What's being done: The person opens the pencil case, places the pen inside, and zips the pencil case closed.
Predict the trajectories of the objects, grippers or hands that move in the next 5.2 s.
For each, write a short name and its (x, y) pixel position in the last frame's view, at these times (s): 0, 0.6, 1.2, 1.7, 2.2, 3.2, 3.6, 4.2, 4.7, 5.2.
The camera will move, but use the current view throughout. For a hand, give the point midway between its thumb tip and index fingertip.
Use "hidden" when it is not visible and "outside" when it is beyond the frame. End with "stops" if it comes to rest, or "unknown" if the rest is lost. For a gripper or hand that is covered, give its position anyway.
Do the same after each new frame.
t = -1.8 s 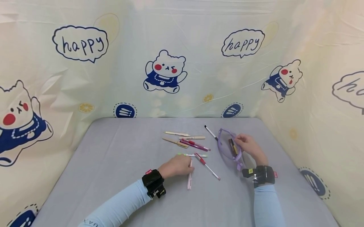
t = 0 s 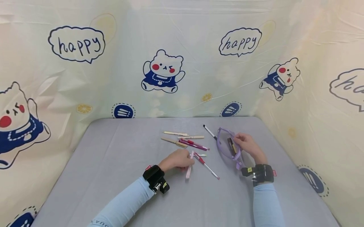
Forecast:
pale pink pen: (190, 165) (199, 154) (211, 151) (218, 147) (220, 146) (229, 149) stops
left hand: (185, 165) (194, 155) (207, 152) (213, 148) (216, 147) (220, 145) (216, 147) (209, 152) (205, 159) (202, 165)

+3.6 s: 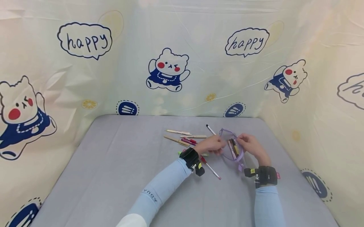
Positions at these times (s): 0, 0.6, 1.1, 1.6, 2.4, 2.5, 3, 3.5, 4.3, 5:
white pen with red grip: (209, 166) (209, 166) (209, 166) (209, 166) (208, 172) (208, 172) (209, 164) (212, 151) (222, 147) (228, 146)
left hand: (219, 147) (212, 151) (208, 158) (205, 164) (205, 168) (205, 168) (205, 164) (209, 152) (219, 148) (223, 146)

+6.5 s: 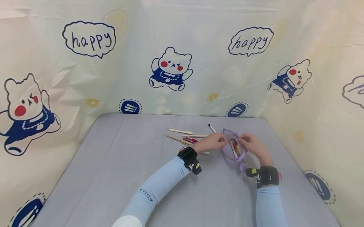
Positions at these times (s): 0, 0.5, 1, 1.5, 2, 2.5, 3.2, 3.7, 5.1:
white pen with green cap: (204, 153) (204, 153) (204, 153) (204, 153) (198, 154) (197, 153) (200, 148) (210, 147) (231, 147)
left hand: (222, 145) (216, 146) (204, 149) (194, 151) (192, 154) (190, 155) (195, 148) (205, 147) (223, 144)

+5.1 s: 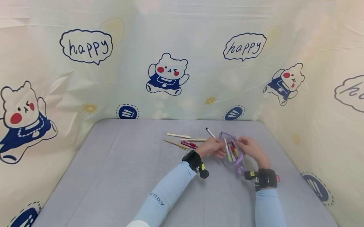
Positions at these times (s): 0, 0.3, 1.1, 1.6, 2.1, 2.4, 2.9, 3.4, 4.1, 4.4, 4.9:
tan pen: (176, 144) (176, 144) (176, 144) (176, 144) (176, 144) (176, 144) (176, 144) (182, 143) (182, 145) stops
left hand: (221, 147) (218, 147) (216, 149) (203, 148) (190, 145) (180, 143) (174, 143) (172, 144) (175, 147) (175, 147) (178, 148)

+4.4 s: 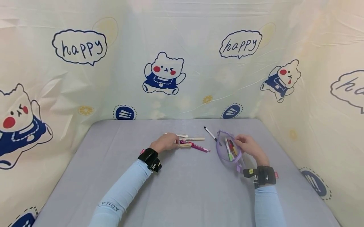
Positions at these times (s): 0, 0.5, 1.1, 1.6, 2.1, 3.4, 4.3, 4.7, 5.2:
tan pen: (179, 146) (182, 146) (191, 148) (203, 149) (213, 146) (225, 149) stops
left hand: (173, 146) (176, 148) (186, 148) (201, 149) (209, 147) (218, 145) (200, 141) (192, 144) (189, 146)

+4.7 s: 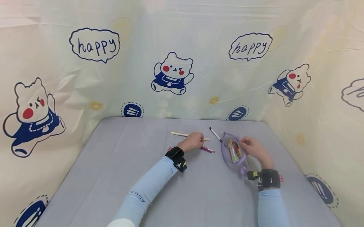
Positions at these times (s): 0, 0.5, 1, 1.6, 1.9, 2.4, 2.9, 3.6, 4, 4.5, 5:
magenta pen: (204, 149) (204, 149) (204, 149) (203, 146) (204, 145) (208, 146) (210, 150) (222, 148) (228, 147) (236, 148) (237, 149)
left hand: (198, 144) (194, 145) (195, 146) (195, 146) (196, 145) (200, 149) (205, 151) (217, 149) (222, 148) (226, 141) (220, 141)

